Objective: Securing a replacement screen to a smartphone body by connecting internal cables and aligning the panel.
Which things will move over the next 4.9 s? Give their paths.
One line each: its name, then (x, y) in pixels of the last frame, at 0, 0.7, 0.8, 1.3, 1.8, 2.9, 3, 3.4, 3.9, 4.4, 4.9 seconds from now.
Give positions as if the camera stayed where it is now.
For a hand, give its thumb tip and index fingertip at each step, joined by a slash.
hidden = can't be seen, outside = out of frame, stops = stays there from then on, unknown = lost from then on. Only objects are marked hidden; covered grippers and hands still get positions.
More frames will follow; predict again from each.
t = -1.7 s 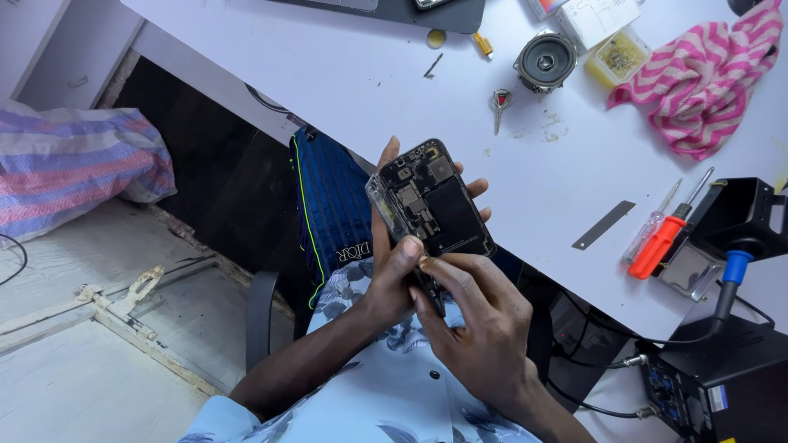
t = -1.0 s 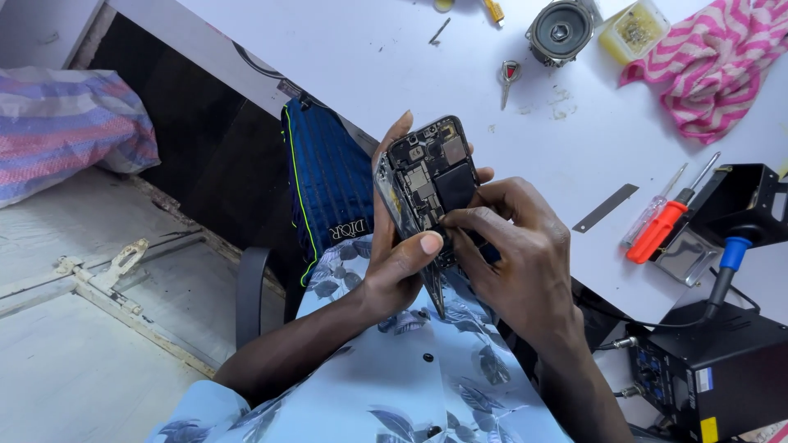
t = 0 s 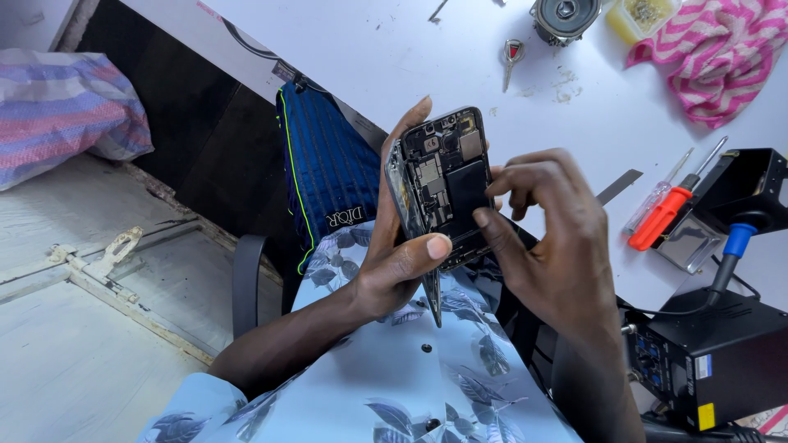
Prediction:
black smartphone with replacement screen: (443, 187) (459, 192) (458, 194) (462, 185) (467, 182) (459, 173) (461, 174) (465, 167) (467, 173) (450, 141) (453, 142)
left hand: (446, 237)/(423, 105) (461, 269)/(436, 116) (460, 267)/(435, 118) (466, 264)/(447, 106) (485, 268)/(459, 112) (460, 246)/(439, 90) (460, 246)/(440, 90) (470, 241)/(448, 88) (475, 247)/(449, 88) (444, 163)/(418, 58) (428, 149)/(416, 52)
right hand: (478, 203)/(495, 184) (451, 199)/(465, 150) (449, 200)/(465, 151) (453, 179)/(467, 127) (445, 177)/(474, 136) (460, 200)/(486, 128) (461, 200)/(487, 129) (463, 196)/(487, 135) (463, 199)/(485, 138) (449, 258)/(472, 204) (493, 194)/(512, 148)

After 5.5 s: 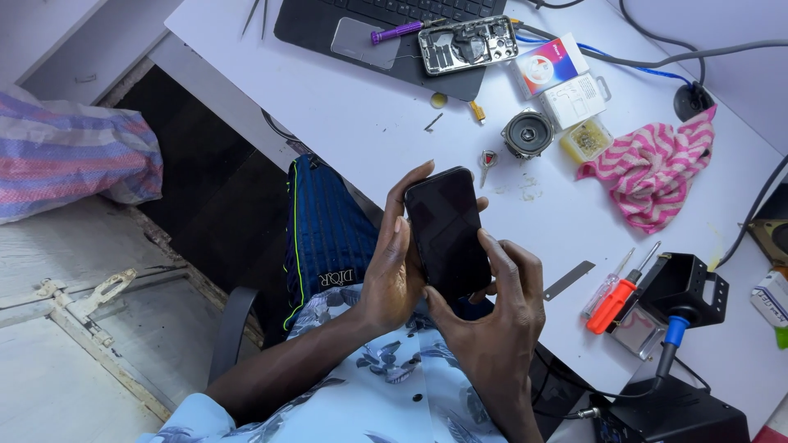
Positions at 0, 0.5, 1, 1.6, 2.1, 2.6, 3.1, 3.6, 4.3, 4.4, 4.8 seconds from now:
black smartphone with replacement screen: (448, 234) (445, 240) (442, 245) (439, 246) (434, 225) (425, 221) (416, 221) (425, 224) (461, 220) (470, 216) (490, 218)
left hand: (399, 221)/(432, 167) (408, 217)/(432, 178) (403, 220)/(431, 183) (406, 220)/(428, 184) (402, 197)/(410, 168) (396, 196)/(403, 178) (378, 193)/(387, 170) (373, 183)/(385, 166) (413, 179)/(434, 161) (416, 176)/(437, 152) (466, 188)/(464, 146)
right hand: (433, 287)/(483, 231) (431, 287)/(483, 237) (429, 290)/(479, 239) (419, 297)/(468, 234) (434, 289)/(440, 262) (441, 286)/(434, 257) (426, 280)/(422, 259) (435, 275)/(451, 248) (488, 273)/(519, 235) (503, 280)/(534, 235) (513, 278)/(541, 251)

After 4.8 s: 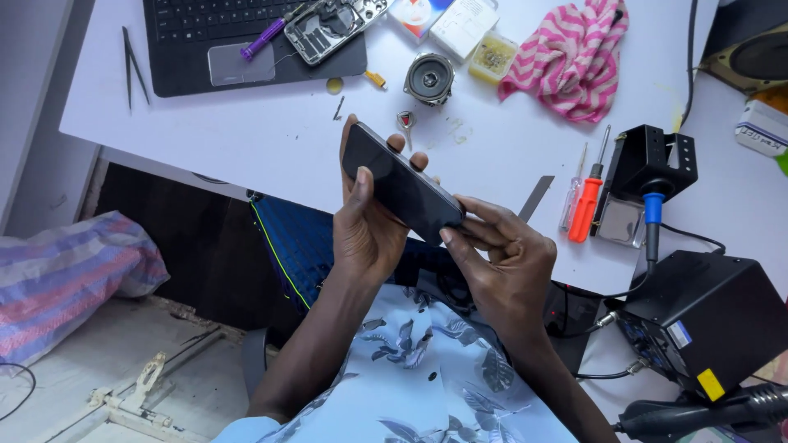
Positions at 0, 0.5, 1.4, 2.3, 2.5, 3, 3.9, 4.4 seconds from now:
black smartphone with replacement screen: (401, 183) (413, 189) (423, 191) (405, 209) (406, 208) (420, 203) stops
left hand: (366, 165)/(354, 125) (407, 165)/(372, 149) (358, 161)/(383, 108) (341, 162)/(406, 112) (346, 159)/(405, 113) (366, 152)/(413, 106) (370, 144)/(416, 103) (371, 141)/(417, 101)
right hand: (444, 232)/(460, 195) (460, 225)/(471, 208) (468, 231)/(471, 223) (447, 257)/(447, 243) (447, 257)/(447, 244) (456, 255)/(456, 235) (456, 261)/(475, 216) (455, 260)/(474, 215)

